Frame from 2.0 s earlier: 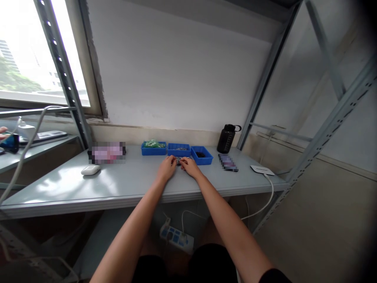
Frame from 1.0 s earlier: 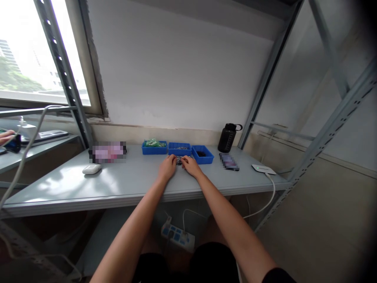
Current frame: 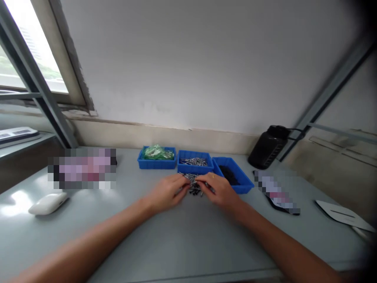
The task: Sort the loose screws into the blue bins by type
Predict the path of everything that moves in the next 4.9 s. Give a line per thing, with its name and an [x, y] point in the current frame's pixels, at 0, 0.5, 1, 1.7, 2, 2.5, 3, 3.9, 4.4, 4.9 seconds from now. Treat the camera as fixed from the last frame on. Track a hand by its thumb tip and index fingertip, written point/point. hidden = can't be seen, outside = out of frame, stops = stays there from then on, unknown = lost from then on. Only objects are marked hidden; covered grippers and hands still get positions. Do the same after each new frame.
silver screw: hidden hidden hidden hidden hidden hidden hidden [194, 187] [196, 185] [197, 179]
left hand: [188, 186]/[190, 188] [187, 188]/[189, 186] [187, 195]/[185, 195] [182, 190]/[179, 193] [183, 188]/[180, 191] [181, 189]/[181, 193] [185, 184]/[186, 188] [187, 185]/[190, 186] stops
right hand: [202, 185]/[194, 182] [206, 178]/[199, 176] [197, 192]/[194, 192] [196, 210]/[200, 212] [196, 204]/[198, 206] [196, 203]/[195, 202] [199, 189]/[196, 190] [198, 189]/[198, 192] [202, 186]/[201, 189] [206, 180]/[203, 180]

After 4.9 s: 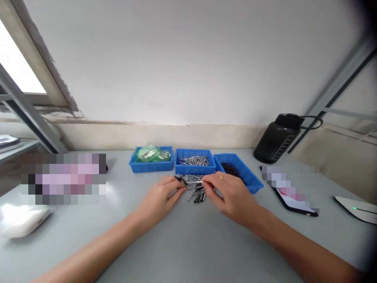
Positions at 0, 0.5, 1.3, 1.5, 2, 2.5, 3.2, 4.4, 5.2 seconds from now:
silver screw: [195, 182] [193, 191] [192, 191] [192, 186] [191, 190] [191, 189] [191, 189] [190, 191] [192, 192]
left hand: [185, 189]/[188, 190] [190, 190]/[193, 197] [188, 192]/[187, 198] [187, 189]/[186, 195] [186, 191]/[189, 193] [184, 188]/[188, 190] [184, 191]/[187, 193] [186, 194]/[190, 193] [186, 194]/[186, 197]
right hand: [206, 184]/[202, 184] [198, 194]/[198, 197] [198, 190]/[196, 191] [199, 188]/[197, 189] [195, 198]/[198, 201] [197, 192]/[195, 194] [201, 190]/[197, 189] [199, 193]/[193, 193] [198, 193]/[198, 195]

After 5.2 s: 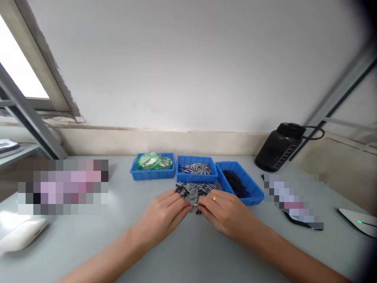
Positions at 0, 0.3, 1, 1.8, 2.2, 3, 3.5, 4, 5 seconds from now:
left hand: [190, 208]/[189, 210] [189, 207]/[190, 207] [188, 206]/[190, 206] [189, 213]/[190, 214] [191, 216]/[193, 212] [188, 210]/[191, 207] stops
right hand: [202, 206]/[202, 208] [204, 205]/[204, 207] [202, 206]/[205, 210] [202, 215]/[197, 213] [201, 216]/[199, 215] [199, 212]/[202, 215] [204, 211]/[201, 210] [201, 209]/[201, 213] [201, 211]/[204, 216]

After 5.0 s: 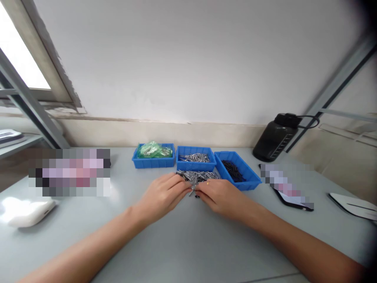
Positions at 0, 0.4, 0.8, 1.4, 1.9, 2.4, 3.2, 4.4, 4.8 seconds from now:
left hand: [188, 190]/[191, 188] [187, 188]/[189, 186] [186, 185]/[186, 186] [184, 184]/[185, 182] [183, 189]/[180, 192] [183, 190]/[181, 192] [180, 189]/[181, 191] [188, 192]/[187, 194] [190, 195]/[187, 192]
right hand: [199, 192]/[201, 198] [200, 188]/[199, 190] [202, 184]/[198, 182] [201, 190]/[197, 190] [203, 184]/[202, 185] [203, 182]/[198, 171] [199, 197]/[197, 198] [197, 194]/[195, 190] [197, 192]/[198, 194]

